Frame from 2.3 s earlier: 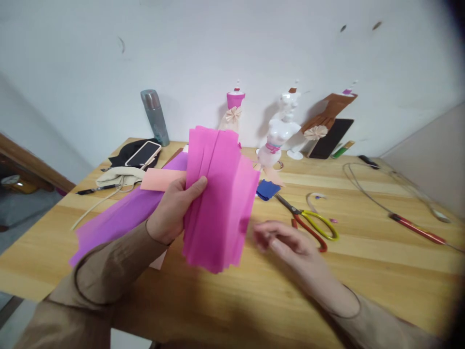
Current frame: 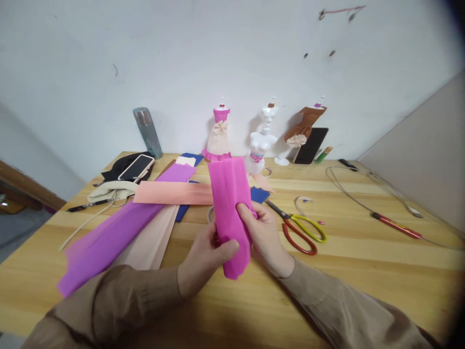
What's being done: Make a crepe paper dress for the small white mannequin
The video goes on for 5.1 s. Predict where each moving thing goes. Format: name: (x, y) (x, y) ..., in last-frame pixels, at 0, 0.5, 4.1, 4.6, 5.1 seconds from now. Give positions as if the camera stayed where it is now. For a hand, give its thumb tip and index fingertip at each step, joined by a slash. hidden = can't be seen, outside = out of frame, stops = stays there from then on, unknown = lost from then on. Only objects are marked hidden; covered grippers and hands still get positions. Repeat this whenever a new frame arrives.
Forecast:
magenta crepe paper: (232, 215) (224, 211) (219, 239) (219, 240) (220, 243)
brown crepe paper: (166, 168) (166, 168) (169, 168) (149, 178) (128, 164)
purple crepe paper: (127, 228) (127, 228) (137, 260) (134, 247) (138, 267)
left hand: (239, 235)/(240, 223) (229, 220)/(227, 216) (174, 186)/(169, 181) (163, 168)/(155, 171) (133, 139)/(132, 140)
right hand: (237, 204)/(236, 216) (224, 220)/(221, 210) (216, 238)/(212, 222) (215, 238)/(212, 224) (216, 239)/(213, 226)

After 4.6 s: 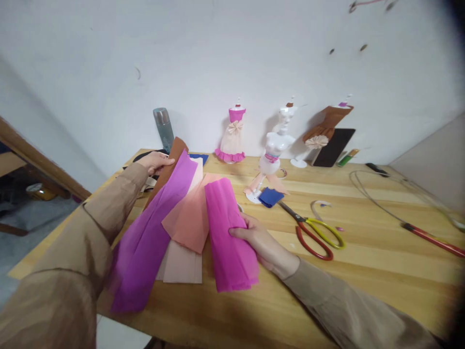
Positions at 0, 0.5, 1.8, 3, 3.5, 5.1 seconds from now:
magenta crepe paper: (230, 235) (230, 237) (230, 225) (198, 208) (197, 206) (203, 209)
brown crepe paper: (166, 173) (149, 159) (150, 222) (155, 208) (146, 241) (164, 233)
purple crepe paper: (153, 233) (156, 251) (156, 251) (156, 251) (159, 246) (175, 238)
left hand: (178, 164)/(170, 167) (153, 137)/(152, 138) (165, 185)/(165, 181) (200, 203)/(198, 196) (189, 180)/(181, 181) (199, 197)/(192, 196)
right hand: (226, 233)/(223, 220) (227, 233)/(224, 222) (230, 222)/(227, 207) (208, 238)/(201, 211) (207, 225)/(199, 204) (255, 230)/(248, 234)

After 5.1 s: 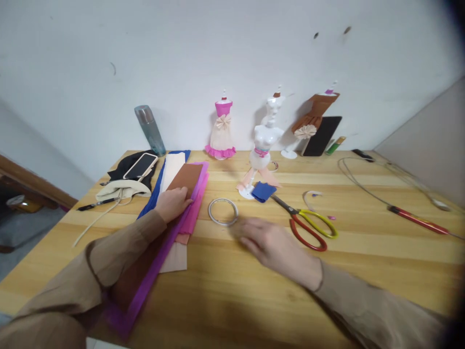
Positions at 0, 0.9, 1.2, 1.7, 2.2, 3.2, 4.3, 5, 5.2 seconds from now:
brown crepe paper: (154, 242) (192, 245) (189, 283) (198, 280) (202, 282) (186, 258) (196, 253) stops
purple crepe paper: (166, 247) (174, 198) stops
red and yellow scissors: (303, 220) (303, 220) (303, 220) (302, 218) (305, 230) (281, 225) (267, 239) stops
left hand: (191, 199)/(184, 198) (206, 266)/(215, 255) (232, 250)/(233, 214) (242, 250)/(247, 243) (243, 250)/(246, 248) (220, 217)/(224, 216) (226, 215)/(229, 216) stops
right hand: (249, 230)/(243, 234) (249, 218)/(245, 223) (257, 241)/(251, 234) (308, 229)/(300, 219) (316, 241)/(309, 228) (292, 236)/(254, 221) (253, 252)/(246, 241) (253, 253)/(248, 247) (253, 251)/(249, 248)

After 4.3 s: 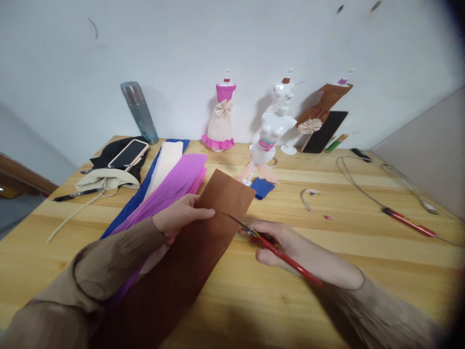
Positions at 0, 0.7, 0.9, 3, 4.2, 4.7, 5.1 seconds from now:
brown crepe paper: (185, 262) (184, 263) (184, 263) (196, 284) (181, 293) stops
red and yellow scissors: (267, 243) (267, 243) (267, 243) (294, 233) stops
small blue crepe paper piece: (262, 188) (262, 188) (262, 188) (262, 192) (232, 225) stops
left hand: (223, 215)/(224, 215) (222, 214)/(225, 214) (222, 216)/(224, 216) (233, 253)/(239, 245) (237, 223)/(230, 232) (229, 223)/(228, 226) (234, 220)/(233, 219)
right hand: (251, 257)/(241, 242) (250, 256)/(243, 247) (250, 255)/(244, 248) (272, 192)/(257, 187) (244, 222)/(239, 223) (240, 217)/(240, 229) (239, 216)/(237, 227)

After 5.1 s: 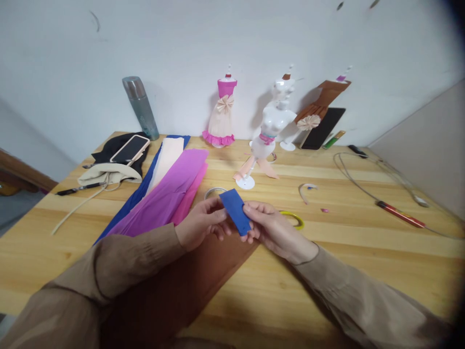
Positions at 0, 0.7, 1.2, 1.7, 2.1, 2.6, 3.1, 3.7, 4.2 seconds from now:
small blue crepe paper piece: (235, 211) (232, 225) (232, 214) (234, 213) (234, 216) (227, 231) (231, 227) (234, 227) (234, 233)
left hand: (236, 209)/(234, 210) (241, 224)/(234, 212) (231, 213)/(230, 193) (231, 213)/(222, 211) (233, 218)/(231, 196) (233, 213)/(233, 206) (239, 237)/(238, 205) (230, 226)/(235, 206) (235, 229)/(237, 208)
right hand: (241, 206)/(238, 218) (234, 218)/(247, 228) (246, 202)/(254, 214) (247, 202)/(256, 213) (246, 208)/(258, 218) (238, 236)/(241, 241) (239, 237)/(230, 240) (235, 226)/(233, 221) (235, 228)/(244, 235)

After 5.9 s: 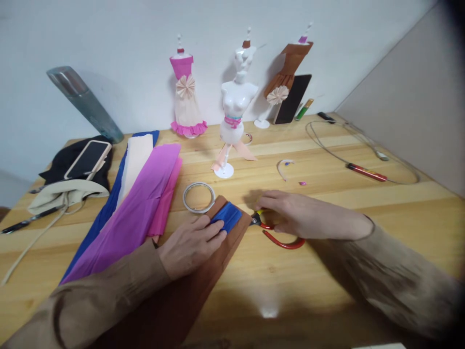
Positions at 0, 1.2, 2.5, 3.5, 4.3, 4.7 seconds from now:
red and yellow scissors: (269, 226) (283, 203) (265, 235) (258, 232) stops
small blue crepe paper piece: (227, 217) (218, 195) stops
left hand: (218, 240)/(225, 234) (208, 222)/(218, 211) (211, 226)/(217, 198) stops
right hand: (273, 217)/(252, 212) (273, 215)/(273, 202) (245, 240)/(261, 241) (235, 233)/(248, 242) (235, 235)/(259, 239) (236, 237)/(260, 239)

